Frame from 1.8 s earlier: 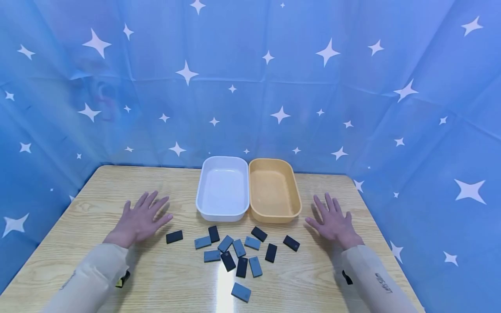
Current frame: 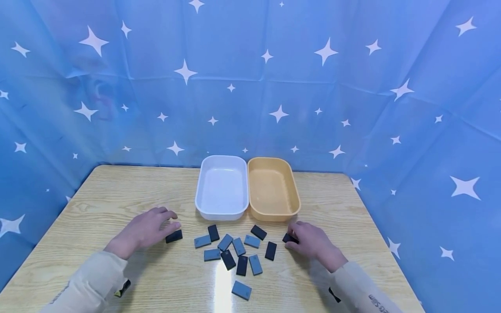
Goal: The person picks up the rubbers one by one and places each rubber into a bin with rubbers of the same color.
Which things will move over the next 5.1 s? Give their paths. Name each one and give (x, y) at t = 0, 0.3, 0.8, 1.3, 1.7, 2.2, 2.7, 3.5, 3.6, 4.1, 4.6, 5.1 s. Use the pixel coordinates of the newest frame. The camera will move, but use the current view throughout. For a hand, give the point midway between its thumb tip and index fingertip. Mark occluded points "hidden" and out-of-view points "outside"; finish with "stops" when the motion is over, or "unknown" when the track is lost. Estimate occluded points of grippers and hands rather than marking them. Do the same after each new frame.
black rubber: (290, 239) (290, 240) (291, 239) (291, 239) (291, 236) (289, 228) (277, 204) (266, 195) (264, 196) (260, 197) stops
right hand: (294, 241) (294, 241) (296, 242) (297, 242) (297, 240) (295, 231) (284, 208) (273, 201) (272, 201) (267, 202) stops

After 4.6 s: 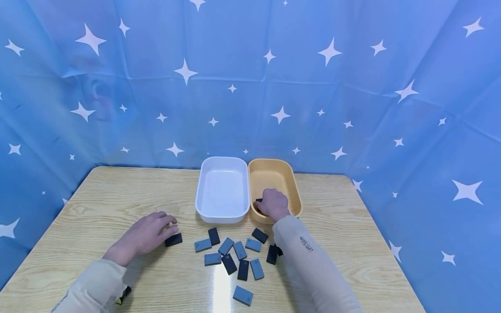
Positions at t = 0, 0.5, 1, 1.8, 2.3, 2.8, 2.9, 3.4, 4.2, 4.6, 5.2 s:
left hand: (182, 227) (183, 226) (191, 229) (209, 242) (213, 244) (213, 244) (214, 244) (214, 245) (212, 244) stops
right hand: (266, 205) (266, 206) (280, 200) (301, 201) (317, 208) (317, 220) (316, 221) (313, 222) stops

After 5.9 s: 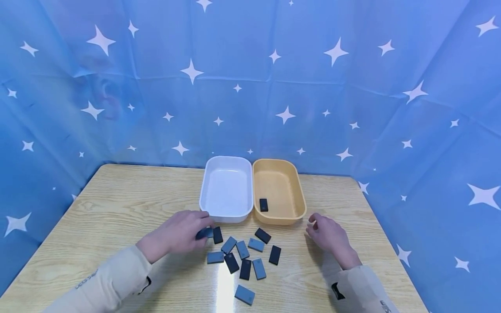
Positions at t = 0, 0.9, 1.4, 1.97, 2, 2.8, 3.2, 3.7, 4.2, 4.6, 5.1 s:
blue-gray rubber: (204, 234) (210, 201) (212, 188) (217, 187) (218, 187) hidden hidden hidden hidden (215, 202) (215, 202)
left hand: (216, 234) (219, 200) (218, 188) (224, 188) (224, 188) (228, 198) (228, 199) (227, 199) (227, 189) (221, 189) (215, 197)

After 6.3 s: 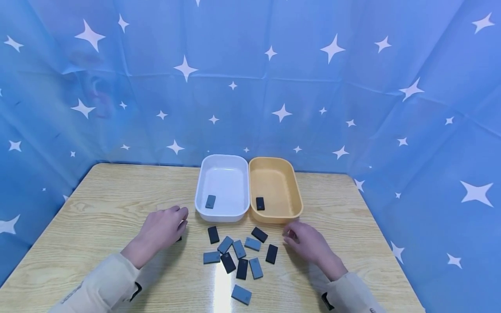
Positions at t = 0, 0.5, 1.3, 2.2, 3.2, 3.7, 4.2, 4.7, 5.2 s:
black rubber: (260, 235) (260, 235) (258, 234) (258, 235) (259, 236) (263, 236) (267, 226) (269, 217) (272, 208)
left hand: (190, 221) (188, 227) (193, 231) stops
right hand: (290, 238) (278, 239) (265, 234) (263, 235) (264, 237) (266, 237) (270, 225) (272, 216) (275, 208)

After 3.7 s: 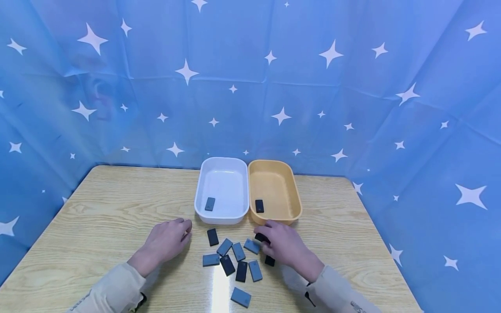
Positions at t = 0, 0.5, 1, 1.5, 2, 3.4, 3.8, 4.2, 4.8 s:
black rubber: (262, 238) (266, 228) (268, 219) (272, 210) (273, 203) stops
right hand: (266, 238) (269, 227) (271, 218) (274, 210) (276, 202) (274, 204) (274, 205) (273, 206) (278, 196)

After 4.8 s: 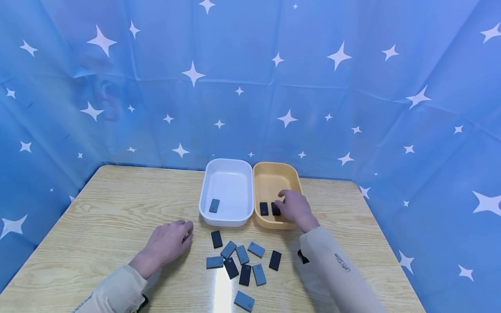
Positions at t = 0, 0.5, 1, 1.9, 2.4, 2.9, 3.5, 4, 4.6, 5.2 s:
blue-gray rubber: (214, 263) (214, 263) (214, 263) (214, 263) (216, 262) (215, 262) (212, 262) (213, 262) (212, 253) (217, 240)
left hand: (195, 237) (196, 235) (192, 224) (224, 257) (226, 263) (225, 265) (222, 263) (224, 263) (223, 254) (228, 241)
right hand: (283, 199) (302, 199) (322, 201) (325, 219) stops

